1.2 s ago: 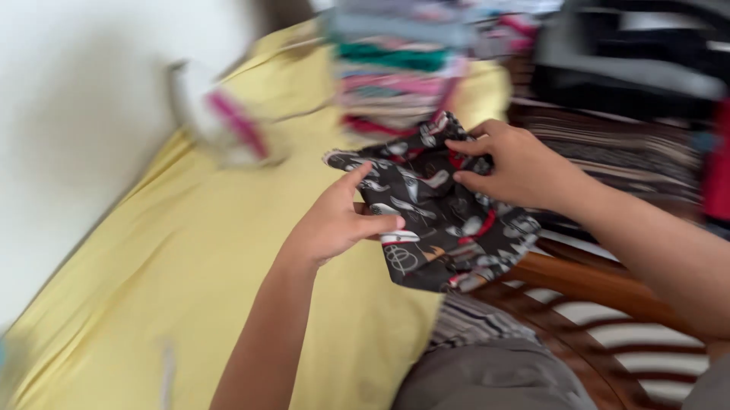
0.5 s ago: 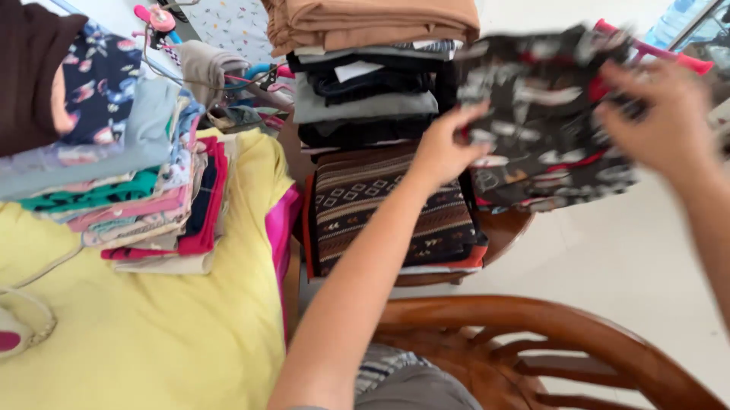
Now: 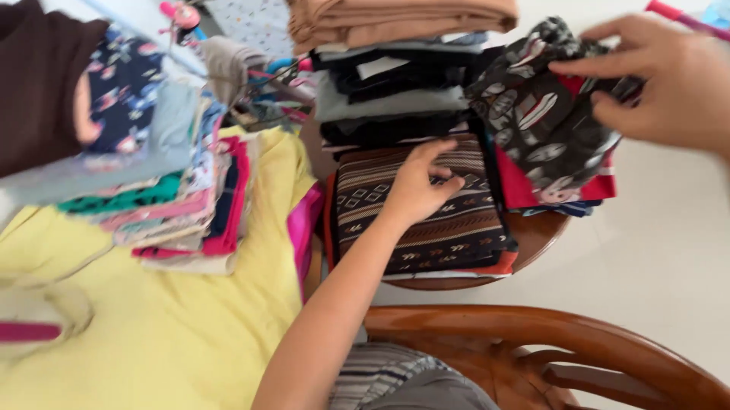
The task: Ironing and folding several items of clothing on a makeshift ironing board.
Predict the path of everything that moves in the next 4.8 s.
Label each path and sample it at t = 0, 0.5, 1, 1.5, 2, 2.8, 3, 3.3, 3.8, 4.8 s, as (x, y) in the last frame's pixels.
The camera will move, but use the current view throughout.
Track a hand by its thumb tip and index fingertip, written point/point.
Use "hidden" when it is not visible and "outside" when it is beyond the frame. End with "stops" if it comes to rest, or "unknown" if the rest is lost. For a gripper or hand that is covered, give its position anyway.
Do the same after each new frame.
black surfboard-print shorts: (550, 112) (421, 206) (414, 208) (404, 204) hidden hidden hidden hidden hidden hidden
left hand: (460, 182)/(452, 141) (365, 225)/(352, 199) (360, 235)/(349, 212) (316, 290)/(297, 249) outside unknown
right hand: (598, 97)/(557, 71) (434, 155)/(396, 161) (402, 178)/(381, 164) (337, 253)/(308, 220) outside outside outside outside outside outside

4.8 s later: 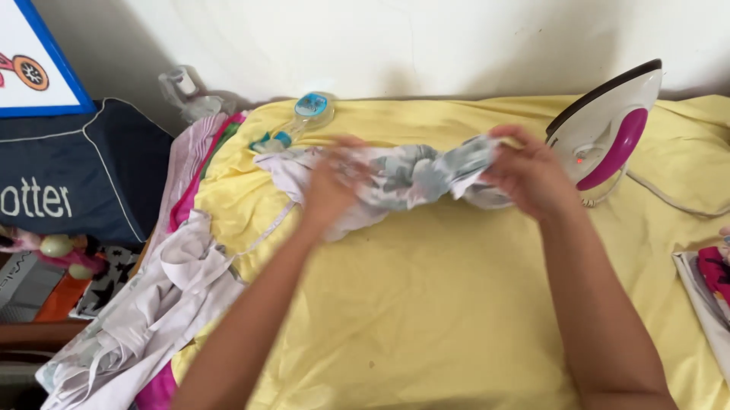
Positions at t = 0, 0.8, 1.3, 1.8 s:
white and green floral garment: (405, 179) (387, 182) (458, 169) (439, 189)
left hand: (366, 178)/(355, 148) (387, 173)/(399, 183) (341, 192)/(296, 161) (440, 220)/(445, 211)
right hand: (498, 152)/(493, 133) (501, 160)/(492, 145) (620, 117)/(612, 111) (438, 220)/(446, 186)

